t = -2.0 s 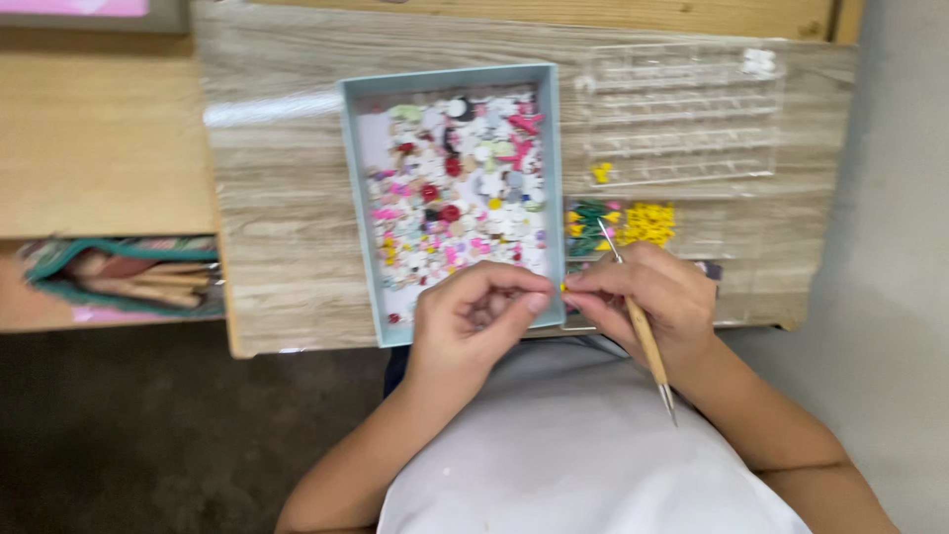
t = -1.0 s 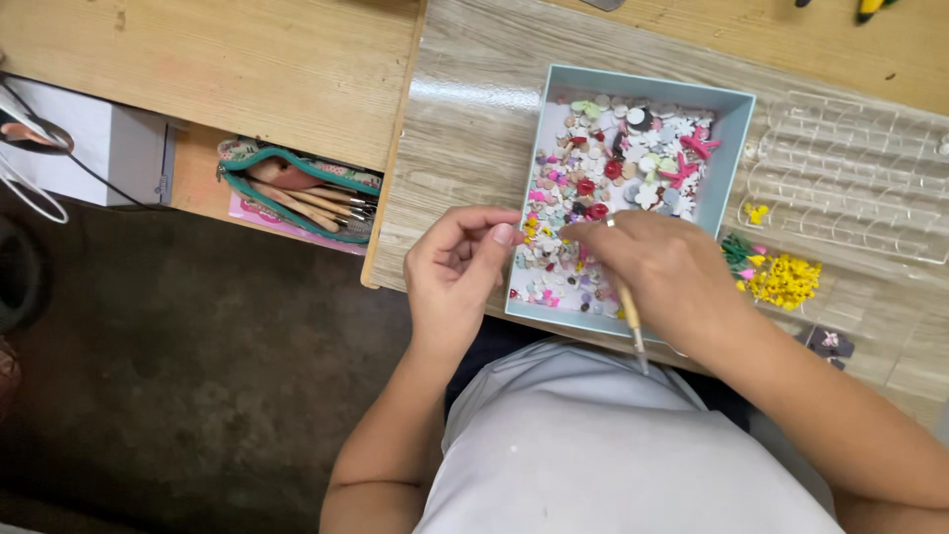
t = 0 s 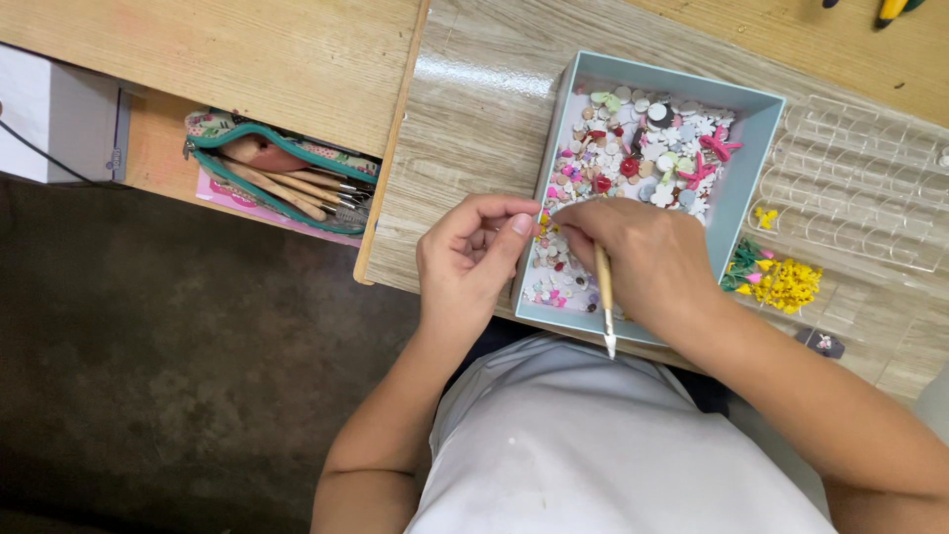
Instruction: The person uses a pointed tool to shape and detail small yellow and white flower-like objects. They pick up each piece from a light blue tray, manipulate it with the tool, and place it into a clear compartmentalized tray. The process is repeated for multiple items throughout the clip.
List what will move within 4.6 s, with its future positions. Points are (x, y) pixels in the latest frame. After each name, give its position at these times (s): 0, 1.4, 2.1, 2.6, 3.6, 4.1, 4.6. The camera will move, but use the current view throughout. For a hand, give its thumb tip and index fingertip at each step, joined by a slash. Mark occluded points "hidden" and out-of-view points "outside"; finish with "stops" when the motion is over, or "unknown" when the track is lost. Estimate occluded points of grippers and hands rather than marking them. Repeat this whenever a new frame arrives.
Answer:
wooden-handled pointed sculpting tool: (602, 273) (683, 245) (689, 251) (838, 326) (590, 266) (569, 261) (578, 253)
small yellow flower: (544, 221) (603, 236) (598, 235) (772, 260) hidden hidden hidden
left hand: (523, 218)/(533, 205) (587, 257)/(591, 220) (592, 240)/(597, 218) (669, 270)/(686, 240) (546, 187)/(552, 174) (545, 196)/(556, 185) (538, 188)/(550, 177)
right hand: (571, 220)/(566, 226) (615, 237)/(587, 232) (605, 239)/(594, 244) (758, 261)/(762, 243) (570, 235)/(574, 236) (549, 237)/(558, 230) (550, 228)/(553, 230)

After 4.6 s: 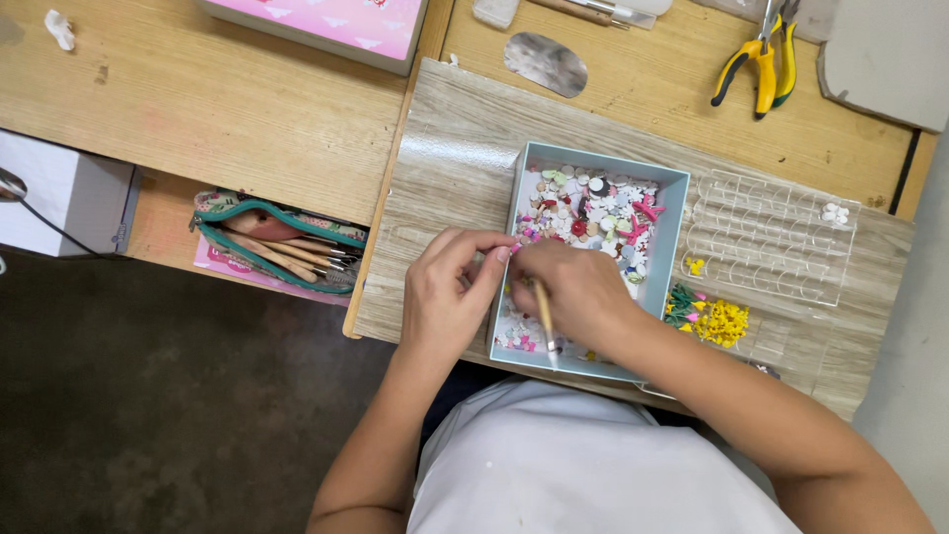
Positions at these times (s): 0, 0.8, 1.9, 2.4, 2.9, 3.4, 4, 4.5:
wooden-handled pointed sculpting tool: (541, 304) (643, 269) (659, 305) (627, 271) (592, 254) (589, 255) (659, 234) (675, 289)
small yellow flower: hidden (565, 268) (561, 274) (541, 241) (546, 222) (547, 220) (568, 244) (618, 284)
small yellow flower: hidden hidden hidden hidden hidden hidden (596, 229) (624, 293)
left hand: (502, 250)/(511, 241) (563, 274)/(565, 253) (564, 281)/(559, 262) (536, 253)/(538, 233) (542, 235)/(545, 214) (543, 230)/(548, 209) (564, 257)/(567, 236) (611, 292)/(614, 268)
right hand: (516, 283)/(519, 285) (575, 271)/(562, 274) (593, 297)/(579, 286) (605, 229)/(597, 219) (585, 202)/(585, 213) (572, 205)/(574, 211) (601, 231)/(593, 226) (621, 295)/(613, 285)

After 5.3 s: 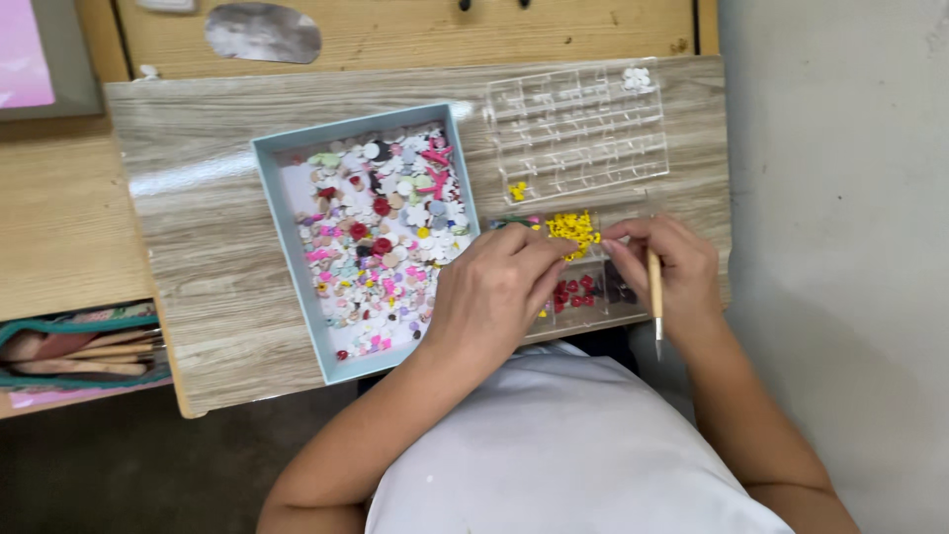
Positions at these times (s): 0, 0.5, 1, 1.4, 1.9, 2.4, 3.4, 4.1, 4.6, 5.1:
wooden-handled pointed sculpting tool: (654, 282) (587, 293) (394, 312) (385, 322) (390, 294) (435, 257) (409, 312) (429, 259) (454, 248) (489, 251)
small yellow flower: hidden hidden hidden hidden hidden (351, 293) (330, 270) (372, 295) (349, 300) (351, 294)
left hand: (559, 262)/(567, 252) (444, 270)/(448, 249) (274, 300)/(269, 285) (264, 297)/(262, 282) (273, 302)/(275, 286) (337, 304)/(318, 279) (328, 290)/(316, 269) (354, 307)/(340, 286) stops
right hand: (604, 242)/(606, 228) (521, 252)/(513, 240) (346, 282)/(344, 283) (356, 288)/(356, 288) (345, 286)/(339, 286) (371, 287)/(370, 279) (372, 281)/(376, 283) (384, 286)/(383, 301) (383, 250)/(372, 280) (424, 238)/(393, 247)

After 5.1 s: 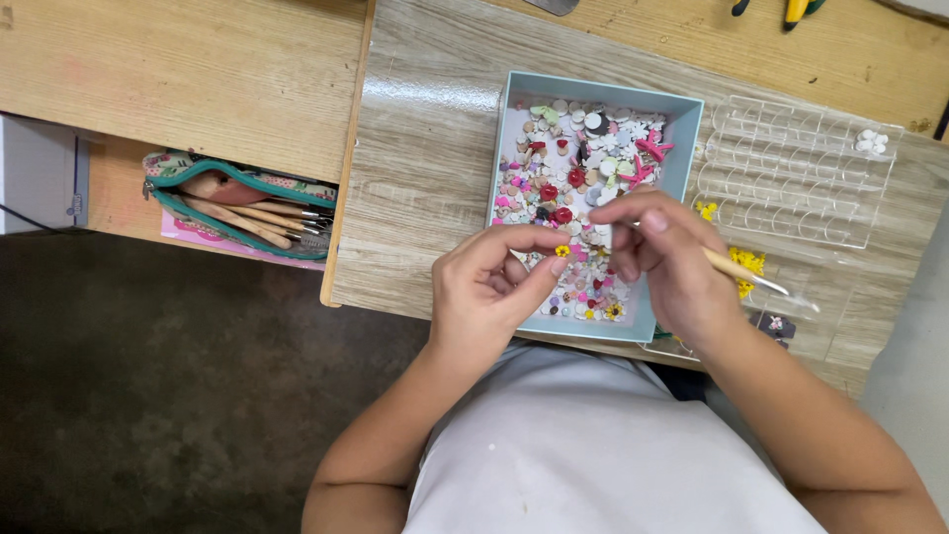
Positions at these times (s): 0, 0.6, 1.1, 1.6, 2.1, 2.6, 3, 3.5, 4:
wooden-handled pointed sculpting tool: (715, 260) (784, 318) (765, 330) (755, 333) (741, 332) (665, 402) (672, 407) (825, 286) (813, 267)
small yellow flower: (562, 251) (583, 255) (595, 260) (594, 263) (595, 264) (594, 265) (597, 268) (613, 280) (610, 279)
left hand: (556, 262)/(556, 240) (584, 268)/(581, 243) (590, 269)/(589, 253) (583, 266)/(586, 258) (587, 271)/(588, 262) (591, 272)/(587, 268) (598, 275)/(590, 269) (610, 288)/(608, 271) (603, 288)/(607, 268)
right hand: (649, 224)/(600, 220) (677, 291)/(693, 285) (661, 297)/(670, 294) (651, 298)/(659, 295) (646, 300)/(648, 294) (609, 327)/(609, 316) (608, 308)/(599, 317) (701, 290)/(773, 276) (693, 278)/(755, 267)

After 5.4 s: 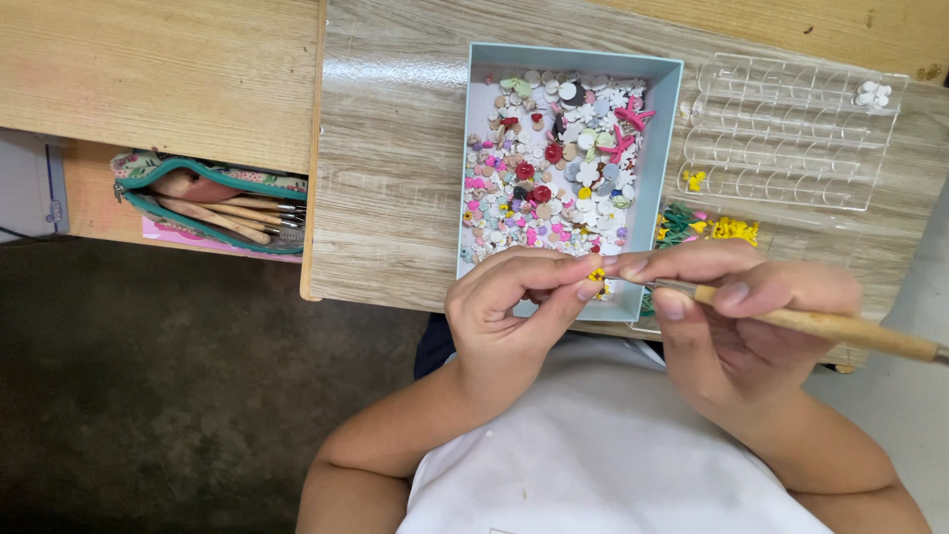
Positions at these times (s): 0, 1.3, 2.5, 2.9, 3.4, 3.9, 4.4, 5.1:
wooden-handled pointed sculpting tool: (816, 322) (810, 321) (776, 253) (753, 249) (609, 219) (524, 202) (608, 154) (631, 184)
small yellow flower: (596, 274) (591, 273) (531, 226) (528, 227) (509, 223) (491, 220) (471, 216) (529, 231)
small yellow flower: hidden hidden hidden hidden hidden hidden (532, 203) (551, 223)
left hand: (594, 281)/(589, 267) (587, 285)/(581, 271) (526, 250)/(526, 216) (517, 242)/(524, 216) (430, 225)/(435, 212) (409, 216)/(420, 204) (460, 222)/(476, 198) (516, 235)/(533, 212)
right hand: (671, 294)/(747, 301) (670, 291)/(732, 302) (674, 236)/(686, 219) (652, 236)/(664, 223) (605, 207)/(558, 179) (520, 212)/(518, 193) (541, 200)/(543, 206) (562, 221)/(561, 224)

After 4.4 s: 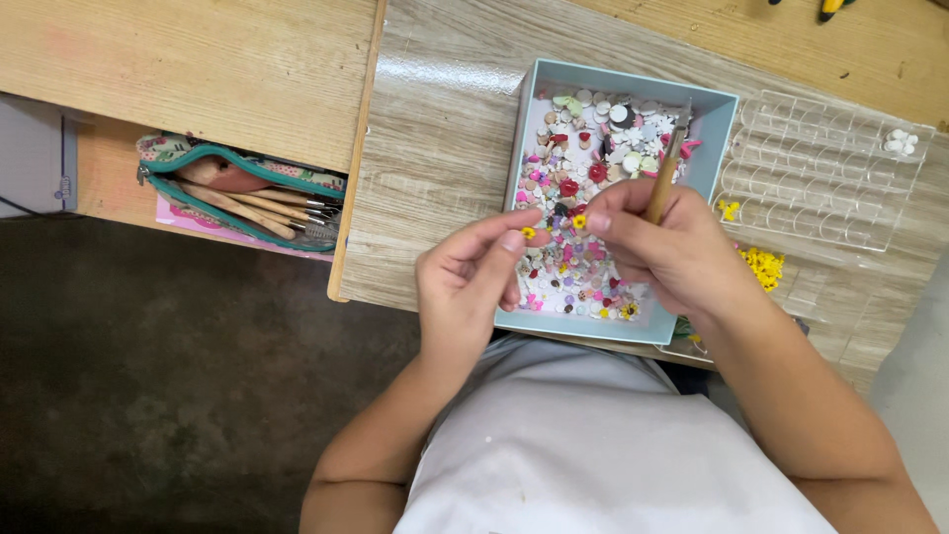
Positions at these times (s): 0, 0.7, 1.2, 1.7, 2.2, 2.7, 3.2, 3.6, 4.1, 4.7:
wooden-handled pointed sculpting tool: (663, 181) (682, 212) (690, 227) (683, 245) (689, 236) (747, 253) (846, 285) outside outside (896, 314)
small yellow flower: (528, 233) (583, 251) (576, 263) (567, 269) (585, 260) (603, 250) (757, 268) hidden hidden hidden
small yellow flower: (580, 223) (597, 244) (600, 249) (593, 258) (607, 256) (658, 257) hidden hidden hidden hidden
left hand: (517, 238)/(534, 215) (569, 255)/(588, 233) (590, 258)/(591, 249) (578, 258)/(582, 266) (582, 261)/(597, 258) (619, 253)/(619, 244) (749, 268)/(753, 257) (773, 299)/(777, 293) (746, 295)/(768, 291) (757, 290)/(781, 272)
right hand: (590, 221)/(590, 226) (609, 243)/(606, 245) (609, 252)/(607, 249) (598, 259)/(601, 258) (617, 257)/(611, 257) (663, 258)/(665, 255) (755, 261)/(761, 251) (893, 285)/(878, 281) (898, 292)/(868, 286) (865, 294)/(863, 246)

